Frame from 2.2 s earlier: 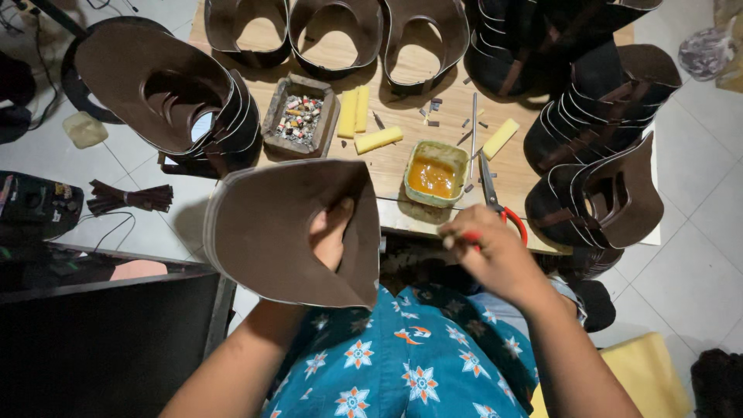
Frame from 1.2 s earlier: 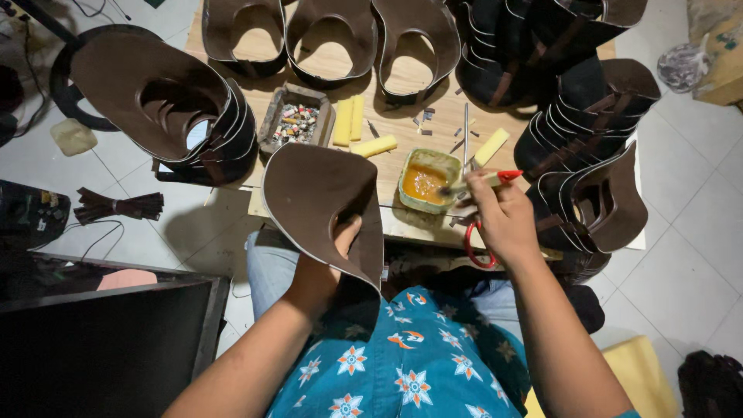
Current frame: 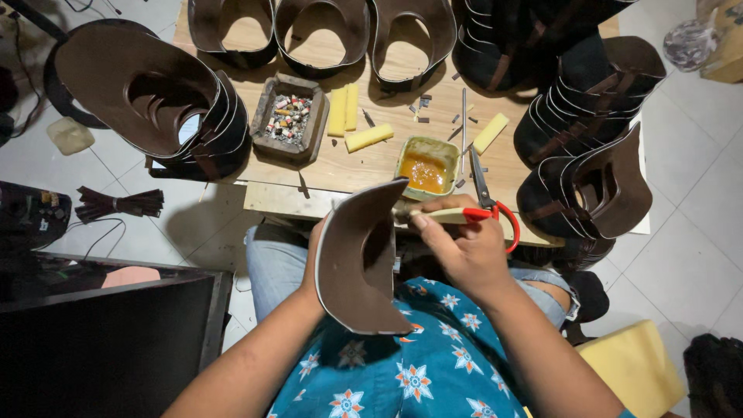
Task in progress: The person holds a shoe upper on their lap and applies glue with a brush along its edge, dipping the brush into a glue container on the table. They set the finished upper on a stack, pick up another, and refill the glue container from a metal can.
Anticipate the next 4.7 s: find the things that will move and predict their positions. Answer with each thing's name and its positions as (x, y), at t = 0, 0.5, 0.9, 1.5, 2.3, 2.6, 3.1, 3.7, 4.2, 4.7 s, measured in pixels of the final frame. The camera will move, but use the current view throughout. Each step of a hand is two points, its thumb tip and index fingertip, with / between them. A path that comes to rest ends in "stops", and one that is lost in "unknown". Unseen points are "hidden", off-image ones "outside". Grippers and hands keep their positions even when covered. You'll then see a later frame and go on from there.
black shoe upper with brown lining: (358, 258) (343, 279) (366, 271) (352, 281) (300, 276) (334, 288) (352, 279) (342, 280) (333, 286) (340, 278)
glue brush with red tip: (445, 215) (436, 240) (426, 243) (427, 247) (466, 178) (458, 218) (435, 230) (435, 233) (426, 172) (463, 193)
left hand: (369, 236)/(373, 219) (368, 220)/(366, 216) (364, 218)/(367, 211) (363, 215)/(366, 198) (335, 242)/(341, 215) (356, 207)/(361, 192) (360, 212)/(357, 186) (356, 211)/(365, 207) (361, 215)/(371, 228) (361, 201)/(371, 225)
right hand: (421, 226)/(426, 213) (415, 247)/(420, 230) (407, 251)/(410, 239) (415, 257)/(415, 246) (450, 182)/(456, 177) (439, 223)/(435, 211) (416, 241)/(414, 230) (422, 236)/(424, 228) (421, 182)/(424, 169) (449, 197)/(440, 195)

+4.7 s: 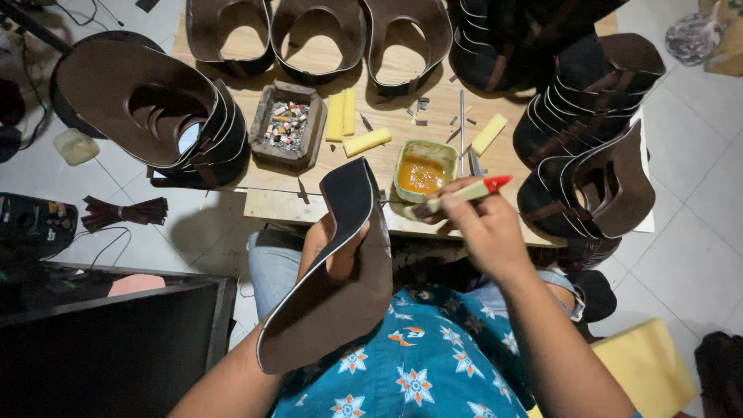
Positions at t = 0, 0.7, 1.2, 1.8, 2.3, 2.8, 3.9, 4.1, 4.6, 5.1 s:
black shoe upper with brown lining: (339, 284) (350, 278) (362, 280) (377, 289) (365, 309) (372, 254) (364, 269) (365, 276) (354, 255) (323, 242)
glue brush with red tip: (462, 195) (431, 227) (436, 225) (427, 164) (466, 172) (456, 200) (454, 229) (464, 223) (442, 226) (448, 167)
left hand: (358, 207)/(369, 231) (368, 233)/(369, 223) (316, 200)/(340, 185) (365, 245)/(359, 241) (379, 276)/(370, 214) (384, 243)/(375, 237) (369, 243)/(373, 206) (376, 251)/(382, 223) (372, 246)/(373, 227) (362, 243)/(347, 232)
right hand: (448, 200)/(439, 198) (412, 242)/(410, 232) (417, 236)/(416, 226) (421, 175)/(426, 160) (454, 179)/(457, 163) (439, 212)/(443, 195) (431, 240)/(432, 227) (444, 231)/(444, 210) (424, 232)/(422, 217) (436, 171)/(443, 163)

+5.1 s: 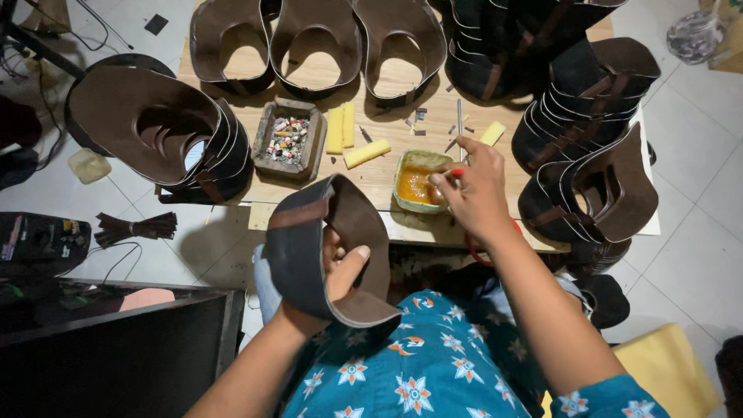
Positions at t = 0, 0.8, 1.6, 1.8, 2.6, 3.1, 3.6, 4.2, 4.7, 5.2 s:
black shoe upper with brown lining: (325, 253) (365, 260) (363, 271) (364, 270) (365, 314) (354, 297) (330, 274) (366, 296) (366, 301) (360, 301)
glue brush with red tip: (447, 175) (472, 209) (460, 238) (459, 238) (477, 234) (474, 187) (427, 171) (470, 198) (459, 196) (453, 197)
left hand: (364, 253)/(348, 242) (367, 237)/(380, 231) (371, 237)/(382, 233) (368, 229)/(380, 225) (373, 250)/(388, 259) (317, 247)/(334, 190) (311, 231)/(313, 189) (360, 243)/(376, 223) (366, 248)/(388, 224) (362, 247)/(385, 217)
right hand: (435, 179)/(442, 172) (456, 212)/(451, 203) (435, 244)/(433, 237) (436, 246)/(434, 236) (451, 236)/(453, 227) (459, 194)/(456, 182) (413, 183)/(431, 156) (456, 206)/(452, 192) (437, 206)/(435, 191) (432, 205)/(431, 195)

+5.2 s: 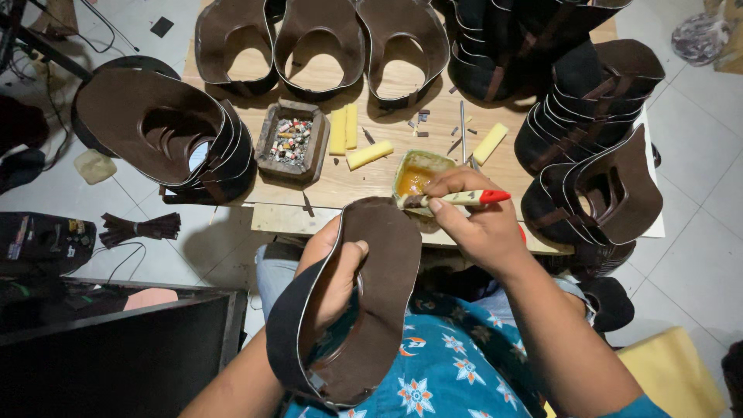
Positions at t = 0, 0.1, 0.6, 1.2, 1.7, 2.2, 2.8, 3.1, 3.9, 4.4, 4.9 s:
black shoe upper with brown lining: (362, 302) (366, 304) (363, 303) (357, 301) (370, 286) (368, 280) (378, 284) (379, 283) (373, 283) (378, 289) (350, 269)
glue brush with red tip: (455, 199) (458, 199) (466, 199) (466, 211) (438, 169) (461, 168) (473, 188) (474, 185) (467, 214) (456, 179) (442, 172)
left hand: (364, 248)/(387, 218) (370, 250)/(389, 219) (371, 251)/(388, 225) (359, 245)/(374, 223) (382, 259)/(383, 240) (368, 255)/(370, 231) (383, 265)/(394, 232) (384, 267)/(398, 234) (379, 267)/(387, 237) (389, 268)/(401, 244) (361, 242)/(365, 236)
right hand: (434, 206)/(433, 196) (437, 205)/(437, 197) (447, 205)/(444, 194) (446, 212)/(443, 205) (424, 177)/(430, 166) (444, 175)/(451, 172) (453, 188)/(448, 182) (453, 186)/(451, 179) (448, 213)/(447, 209) (436, 183)/(430, 169) (430, 177)/(442, 170)

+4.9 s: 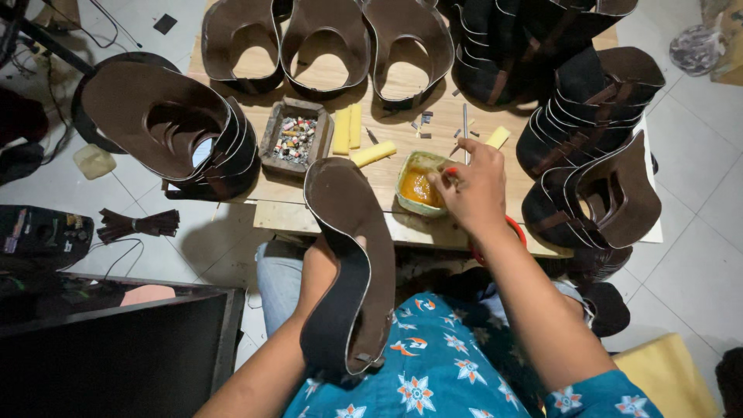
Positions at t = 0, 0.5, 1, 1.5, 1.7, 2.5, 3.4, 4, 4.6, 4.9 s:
black shoe upper with brown lining: (352, 267) (363, 269) (368, 279) (368, 285) (367, 282) (358, 277) (364, 263) (363, 271) (357, 270) (353, 277)
glue brush with red tip: (445, 173) (476, 175) (476, 203) (472, 203) (479, 214) (434, 168) (468, 210) (466, 208) (467, 238) (466, 240)
left hand: (363, 241)/(368, 235) (372, 238)/(375, 248) (388, 253)/(398, 250) (389, 258)/(401, 266) (387, 252)/(401, 252) (376, 252)/(376, 245) (381, 240)/(383, 267) (392, 251)/(400, 271) (392, 255)/(395, 255) (382, 252)/(377, 262)
right hand: (432, 178)/(444, 171) (457, 177)/(458, 173) (456, 201)/(451, 195) (450, 206)/(448, 202) (453, 218)/(452, 213) (419, 177)/(448, 138) (448, 215)/(446, 204) (444, 214)/(444, 200) (443, 244)/(441, 239) (443, 245)/(440, 234)

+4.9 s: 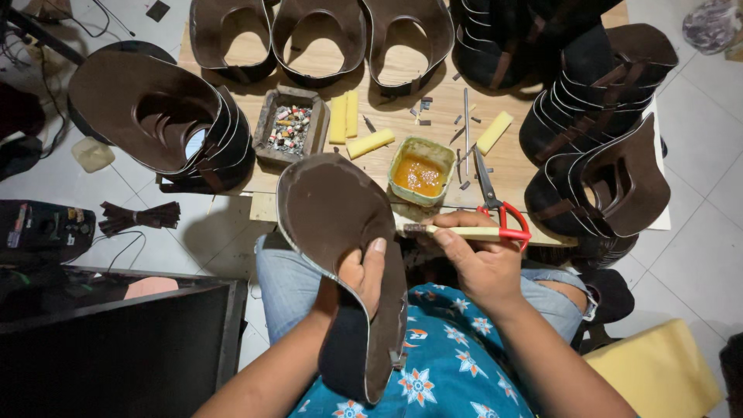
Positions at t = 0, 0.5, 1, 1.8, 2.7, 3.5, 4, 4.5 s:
black shoe upper with brown lining: (352, 269) (346, 252) (344, 252) (361, 265) (322, 245) (328, 239) (329, 246) (379, 269)
glue brush with red tip: (467, 231) (455, 241) (456, 233) (451, 164) (441, 252) (455, 215) (432, 262) (496, 187)
left hand: (381, 245)/(376, 254) (377, 236)/(371, 262) (379, 241)/(373, 256) (351, 237)/(355, 216) (362, 222)/(362, 214) (378, 240)/(386, 215) (358, 233)/(364, 221) (346, 229)/(351, 205)
right hand: (443, 237)/(440, 225) (432, 245)/(431, 232) (432, 234)/(432, 219) (435, 169)/(446, 158) (417, 255)/(417, 246) (426, 218)/(427, 202) (411, 274)/(412, 267) (497, 175)/(475, 180)

